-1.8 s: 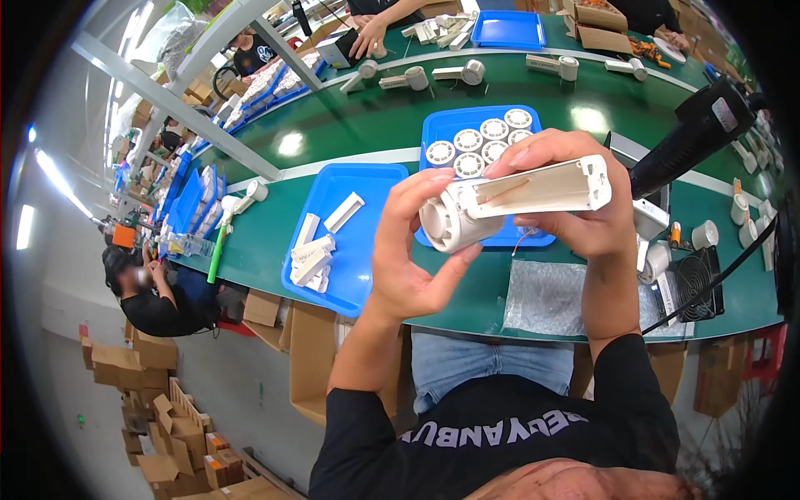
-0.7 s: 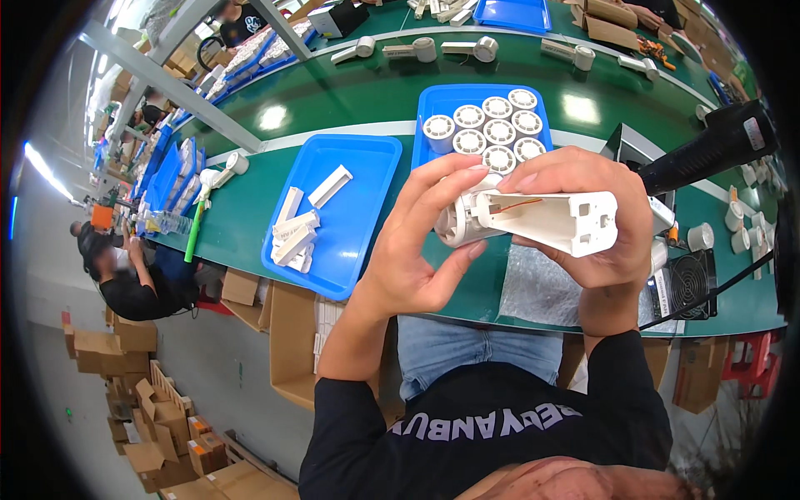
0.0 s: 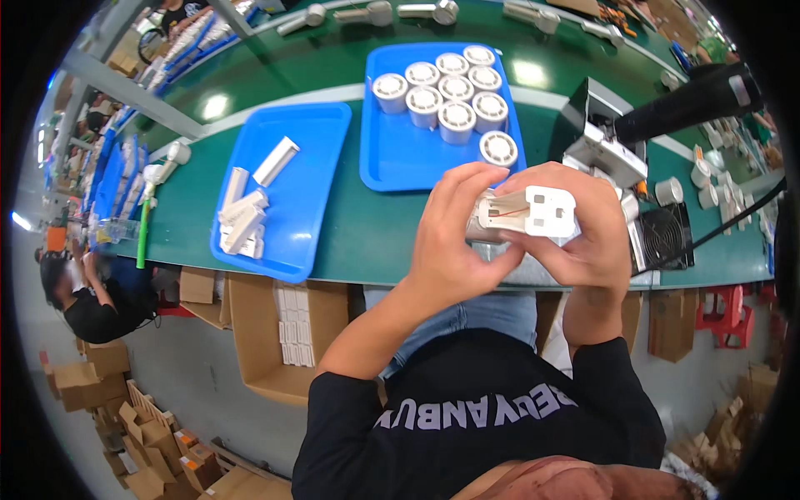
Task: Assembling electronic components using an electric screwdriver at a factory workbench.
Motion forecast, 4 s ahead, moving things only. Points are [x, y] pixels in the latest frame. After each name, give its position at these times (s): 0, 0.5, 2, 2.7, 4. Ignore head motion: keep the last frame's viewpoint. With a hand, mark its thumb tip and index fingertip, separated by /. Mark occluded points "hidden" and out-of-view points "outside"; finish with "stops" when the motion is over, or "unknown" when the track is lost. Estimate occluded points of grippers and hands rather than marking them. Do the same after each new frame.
white round fan head: [480, 222] [506, 244] [506, 255] [485, 249] [498, 248]
white fan handle shell: [530, 211] [536, 234] [541, 254] [520, 245] [537, 243]
black electric screwdriver: [685, 105] [685, 105] [705, 216] [682, 138] [631, 201]
left hand: [514, 240]/[507, 174] [524, 255]/[511, 211] [504, 231]/[509, 238] [475, 222]/[484, 228] [490, 224]/[495, 230]
right hand: [520, 231]/[518, 194] [525, 253]/[527, 227] [739, 218]/[729, 169] [717, 121]/[700, 101] [658, 101]/[582, 59]

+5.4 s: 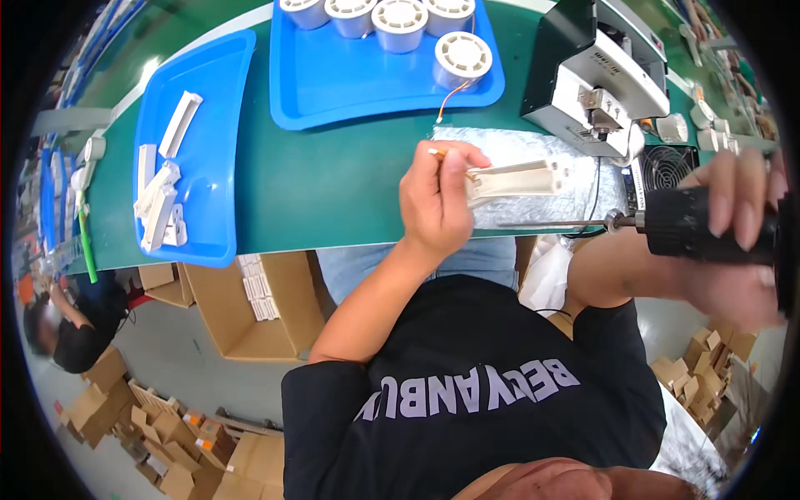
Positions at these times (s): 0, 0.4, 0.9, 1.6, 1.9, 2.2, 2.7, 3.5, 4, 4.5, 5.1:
white round fan head: [470, 190] [469, 191] [472, 189] [468, 189] [493, 185] [480, 188] [484, 192] [478, 185] [483, 199] [472, 211] outside
white fan handle shell: [516, 180] [527, 182] [525, 191] [496, 176] [503, 174] [509, 174] [533, 184] [527, 187] [526, 173] [474, 129] outside
black electric screwdriver: [721, 225] [705, 187] [691, 215] [745, 293] [738, 111] [728, 139] [710, 203] [693, 225] [707, 182] hidden hidden
left hand: [456, 151]/[468, 158] [461, 154]/[472, 161] [466, 157]/[475, 160] [453, 154]/[466, 161] [445, 151]/[456, 159] [443, 151]/[458, 156] [469, 159]/[479, 164] [467, 158]/[475, 164] [471, 153]/[476, 158] [427, 136]/[441, 138] outside

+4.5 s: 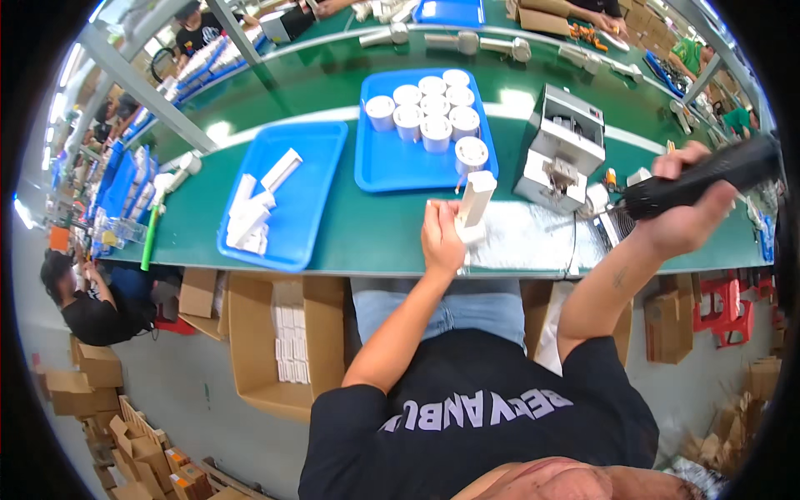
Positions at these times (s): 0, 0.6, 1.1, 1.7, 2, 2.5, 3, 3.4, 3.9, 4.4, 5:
white round fan head: [470, 232] [364, 122] [354, 70] stops
white fan handle shell: [476, 199] [358, 80] [329, 73] stops
black electric screwdriver: [700, 177] [639, 126] stops
white fan handle shell: [281, 170] [281, 170] [281, 170] [357, 98] [467, 32] [532, 30] [569, 30] [538, 44] [486, 72] [479, 62] [500, 57]
white round fan head: [471, 154] [471, 154] [471, 154] [471, 154] [471, 154] [475, 145] [478, 135] [416, 39] [378, 31] [394, 33] [420, 45]
left hand: [447, 205]/[457, 209] [336, 98]/[348, 102] [310, 106]/[303, 104] [358, 107]/[346, 87] [434, 56]/[419, 17] [446, 159]/[463, 132] [474, 158]/[494, 121] [436, 52]/[400, 6] [405, 41]/[358, 3] [421, 50]/[380, 1] [450, 82]/[427, 14]
right hand: [727, 197]/[707, 148] [633, 124]/[642, 94] [625, 111]/[631, 80] [612, 186]/[614, 128] [472, 94]/[478, 18] [494, 59]/[496, 28] [541, 63]/[558, 31] [506, 66]/[532, 37] [514, 102]/[486, 33] [505, 75]/[452, 45] [459, 86]/[472, 45]

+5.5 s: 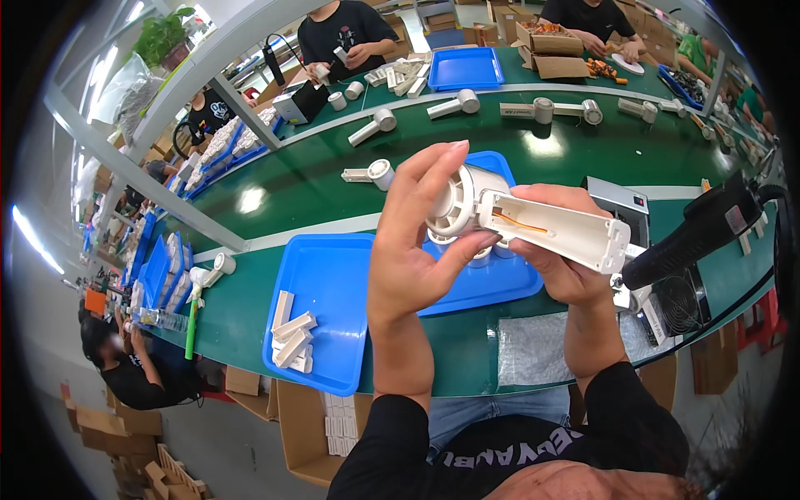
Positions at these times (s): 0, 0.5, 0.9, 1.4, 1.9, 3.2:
black electric screwdriver: [694, 232] [694, 232] [694, 232] [694, 232] [694, 232] [713, 257]
white fan handle shell: [552, 230] [549, 275] [539, 339] [561, 342] [558, 352] [561, 351]
white round fan head: [464, 204] [482, 247] [512, 333] [539, 348] [529, 348] [524, 356]
left hand: [493, 240]/[468, 148] [523, 261]/[480, 191] [537, 343]/[518, 302] [551, 355]/[535, 320] [533, 367]/[534, 346] [527, 341]/[524, 342]
right hand: [498, 249]/[516, 196] [516, 286]/[525, 241] [526, 350]/[527, 325] [539, 358]/[544, 336] [545, 363]/[544, 339] [723, 260]/[732, 213]

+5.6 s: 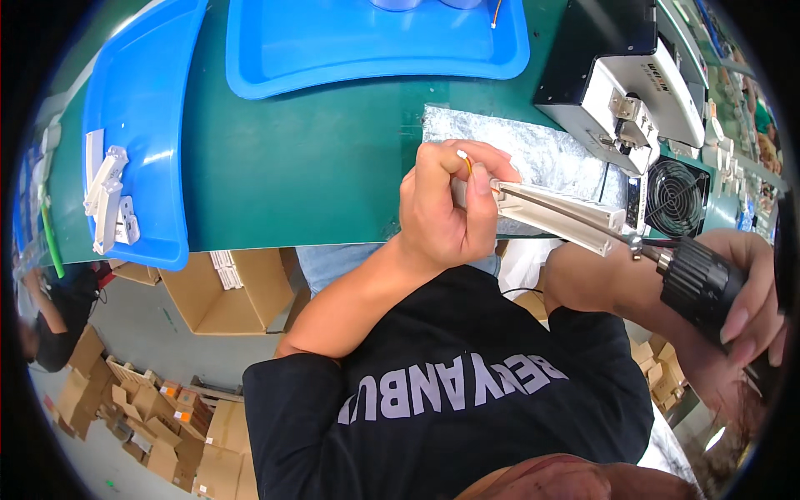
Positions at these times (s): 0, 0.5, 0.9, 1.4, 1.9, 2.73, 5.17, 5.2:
black electric screwdriver: [731, 312] [737, 304] [741, 298] [745, 292] [730, 302] hidden [774, 312] [776, 296]
white fan handle shell: [559, 216] [562, 196] [552, 184] [556, 204] [557, 209] [548, 175] outside outside
white round fan head: [481, 194] [485, 187] [497, 204] [491, 203] [490, 201] [491, 198] [337, 70] [302, 38]
left hand: [487, 165]/[471, 166] [497, 151]/[491, 157] [472, 146]/[469, 153] [483, 155]/[476, 166] [485, 156]/[480, 168] [472, 142]/[472, 149] [313, 10]/[342, 17] outside

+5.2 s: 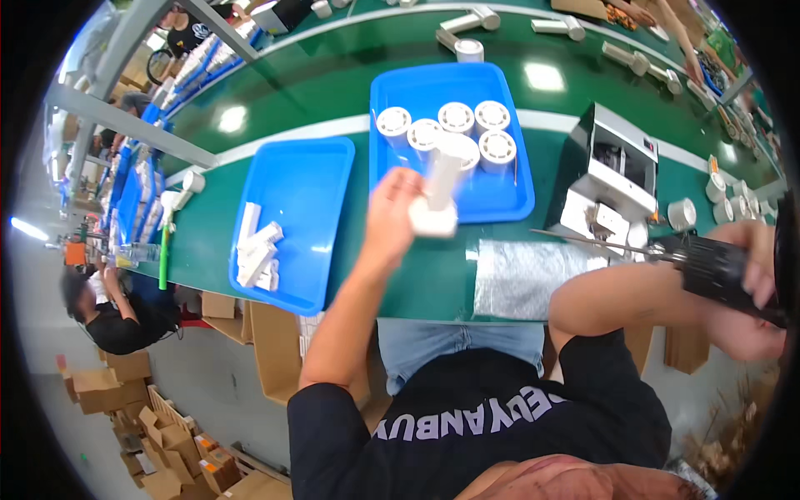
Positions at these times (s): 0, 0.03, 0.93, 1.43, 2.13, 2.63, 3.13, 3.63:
black electric screwdriver: [738, 278] [731, 265] [672, 154] stops
white fan handle shell: [445, 172] [415, 144] [328, 79] [328, 79] [328, 79] hidden hidden hidden
white round fan head: [432, 217] [415, 198] [356, 74] [356, 74] [356, 74] hidden hidden hidden
white round fan head: [394, 125] [394, 125] [403, 127] [345, 318] [362, 297] [429, 274] [427, 279] [440, 282]
white fan handle shell: [256, 265] [256, 265] [256, 265] [249, 267] [419, 231] [517, 282] [493, 296] [512, 295]
left hand: [419, 180]/[433, 185] [389, 161]/[407, 161] [411, 135]/[403, 112] [316, 308]/[344, 286] [385, 302]/[350, 271] [451, 282]/[419, 241] [451, 291]/[427, 250] [455, 294]/[447, 253]

